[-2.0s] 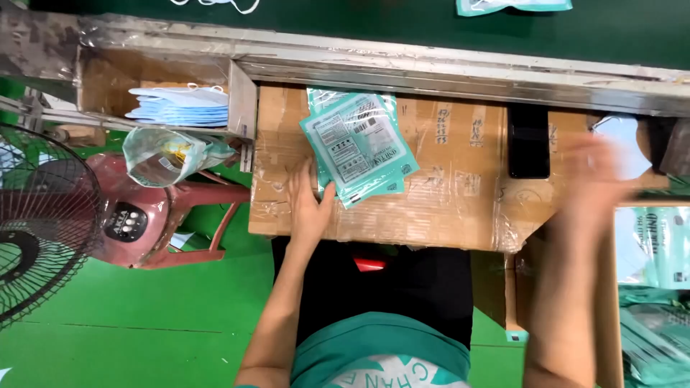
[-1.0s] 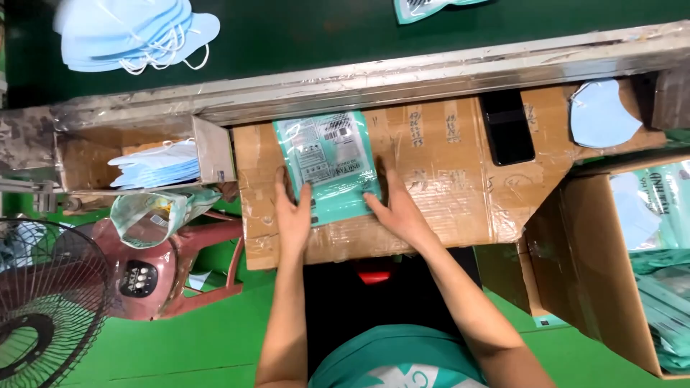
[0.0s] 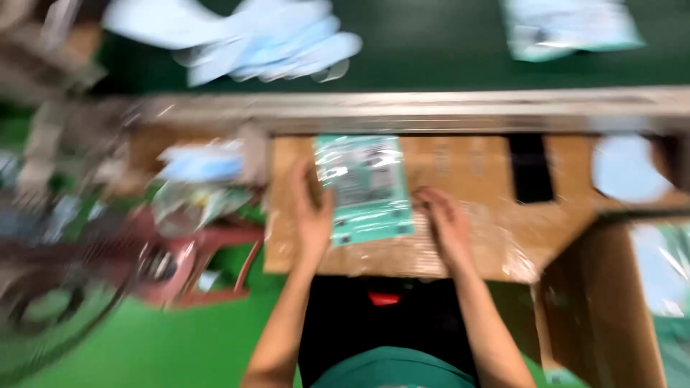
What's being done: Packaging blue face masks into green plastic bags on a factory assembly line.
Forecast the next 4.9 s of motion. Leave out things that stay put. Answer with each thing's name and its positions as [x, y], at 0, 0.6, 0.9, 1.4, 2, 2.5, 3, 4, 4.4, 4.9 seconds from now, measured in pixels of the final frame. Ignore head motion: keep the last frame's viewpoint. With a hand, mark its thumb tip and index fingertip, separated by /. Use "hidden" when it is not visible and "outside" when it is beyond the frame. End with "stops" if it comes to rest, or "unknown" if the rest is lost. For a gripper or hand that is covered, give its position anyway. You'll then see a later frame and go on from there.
green plastic mask bag: [363, 185] [354, 191] [354, 191] [354, 191] [354, 191] [353, 192] [337, 186] [377, 170] [400, 211] [429, 252]
bunch of blue face masks: [275, 48] [277, 31] [438, 200] [469, 235] [467, 242] [472, 221] [385, 234] [397, 221] [405, 218] [437, 260]
left hand: [330, 191]/[306, 160] [329, 31]/[331, 19] [451, 220]/[472, 206] [449, 257]/[442, 194] [462, 264]/[446, 198] [369, 233]/[378, 216] [373, 219]/[372, 215] [392, 216]/[390, 207] [439, 289]/[442, 281] [392, 240]/[389, 230]
right hand: [431, 202]/[425, 191] [430, 203]/[423, 192] [462, 212]/[493, 169] [461, 265]/[493, 214] [455, 253]/[508, 204] [499, 220]/[499, 206] [414, 216]/[413, 205] [422, 242]/[415, 234] [440, 234]/[446, 215] [469, 241]/[477, 225]

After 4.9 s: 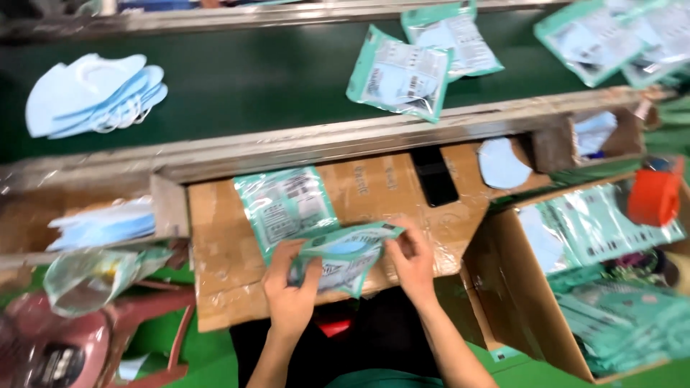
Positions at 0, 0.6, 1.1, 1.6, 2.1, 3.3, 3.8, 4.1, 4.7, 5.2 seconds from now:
green plastic mask bag: [343, 255] [332, 284] [337, 295] [330, 298] [537, 90] hidden hidden hidden hidden hidden
bunch of blue face masks: [345, 257] [330, 287] [338, 298] [331, 302] [537, 92] hidden hidden hidden hidden hidden
left hand: [316, 258]/[311, 250] [308, 268]/[309, 264] [327, 280]/[329, 276] [318, 278]/[318, 273] [299, 269]/[293, 248] [360, 294]/[353, 278] [368, 295]/[360, 282] [371, 296]/[363, 280] [334, 290]/[325, 282] [287, 260]/[246, 238]
right hand: [387, 241]/[389, 225] [366, 273]/[372, 268] [359, 285]/[365, 279] [360, 289]/[364, 282] [574, 136]/[562, 135] [328, 256]/[323, 233] [332, 259]/[328, 235] [331, 262]/[327, 241] [341, 251]/[334, 235] [318, 251]/[323, 215]

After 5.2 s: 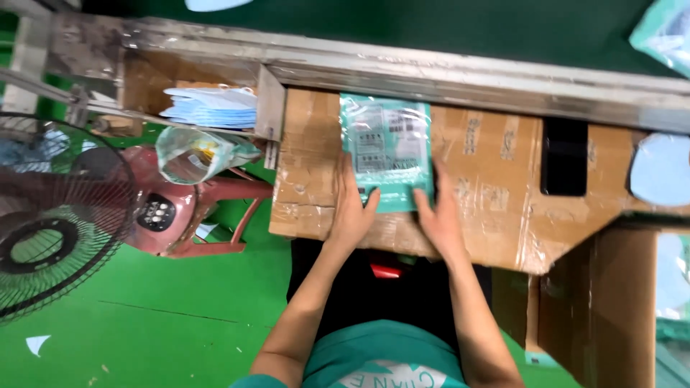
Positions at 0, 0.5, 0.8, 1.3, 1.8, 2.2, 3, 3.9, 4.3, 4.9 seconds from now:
green plastic mask bag: [387, 151] [376, 158] [376, 158] [376, 158] [376, 158] [376, 158] [379, 155] [433, 174] [438, 161] [444, 166]
bunch of blue face masks: [218, 4] [218, 4] outside [508, 250] [487, 218] [501, 216] [485, 203] [431, 227] [442, 214] [460, 170]
left hand: [377, 190]/[347, 154] [346, 36]/outside outside [488, 259]/[508, 196] [469, 242]/[473, 180] [477, 232]/[480, 183] [380, 194]/[386, 184] [430, 225]/[432, 219] [431, 212]/[425, 191] [459, 247]/[461, 244]
right hand: [411, 194]/[432, 159] [449, 184]/[445, 170] [452, 188]/[446, 176] [495, 229]/[514, 209] [469, 230]/[520, 187] [489, 238]/[551, 193] [517, 199]/[519, 187] [448, 205]/[461, 190] [460, 197]/[481, 182] [469, 214]/[462, 209]

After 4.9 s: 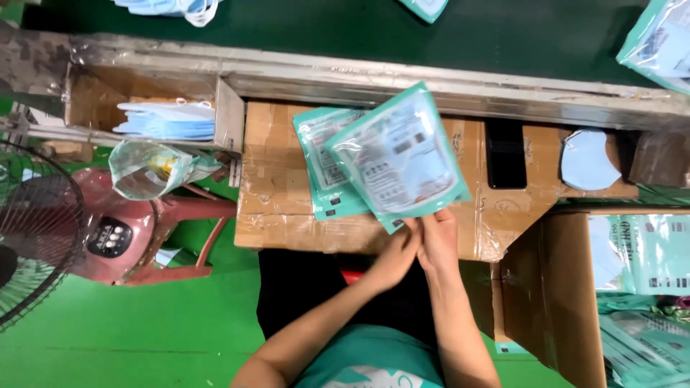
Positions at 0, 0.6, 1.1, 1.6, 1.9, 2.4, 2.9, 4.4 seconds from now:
green plastic mask bag: [399, 156] [419, 210] [411, 217] [413, 229] [408, 236] [414, 248] [423, 237] hidden
bunch of blue face masks: [412, 156] [410, 187] [408, 222] [413, 233] [409, 238] [412, 250] [423, 242] hidden
left hand: [421, 234]/[423, 231] [420, 212]/[420, 200] [375, 206]/[374, 195] [393, 215]/[390, 206] [396, 228]/[398, 218] [414, 243]/[413, 235] [414, 218]/[420, 206] [587, 65]/[614, 4]
right hand: [427, 201]/[420, 196] [433, 222]/[436, 204] [457, 201]/[462, 188] [440, 210]/[447, 202] [431, 232]/[438, 225] [424, 247]/[426, 240] [458, 242]/[462, 234] outside

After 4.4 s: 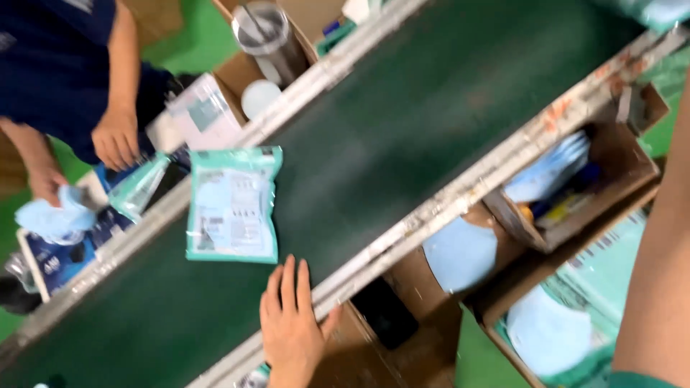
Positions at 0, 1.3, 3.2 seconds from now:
left hand: [335, 303]/[299, 263] outside outside
right hand: [535, 34]/[520, 20] outside outside

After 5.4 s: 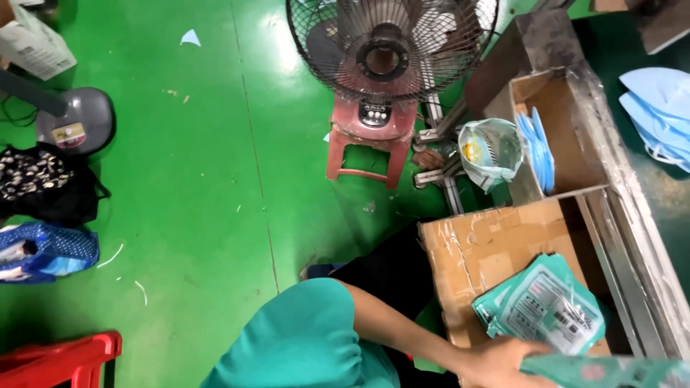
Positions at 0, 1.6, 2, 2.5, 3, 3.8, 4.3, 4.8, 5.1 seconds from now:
green plastic mask bag: [609, 372] outside [562, 370] outside [542, 387] hidden hidden hidden hidden
stack of green plastic bags: [542, 307] [542, 307] [542, 307] [542, 307] [542, 307] [560, 291] [535, 290] [532, 281] [530, 285]
bunch of blue face masks: hidden hidden [550, 369] outside outside hidden hidden hidden hidden
left hand: [544, 386]/[552, 357] outside [567, 348]/[574, 344] [575, 351]/[580, 348] outside/[567, 386] [537, 298]/[556, 285] [529, 292]/[555, 260] [531, 278]/[554, 251] [532, 286]/[557, 260]

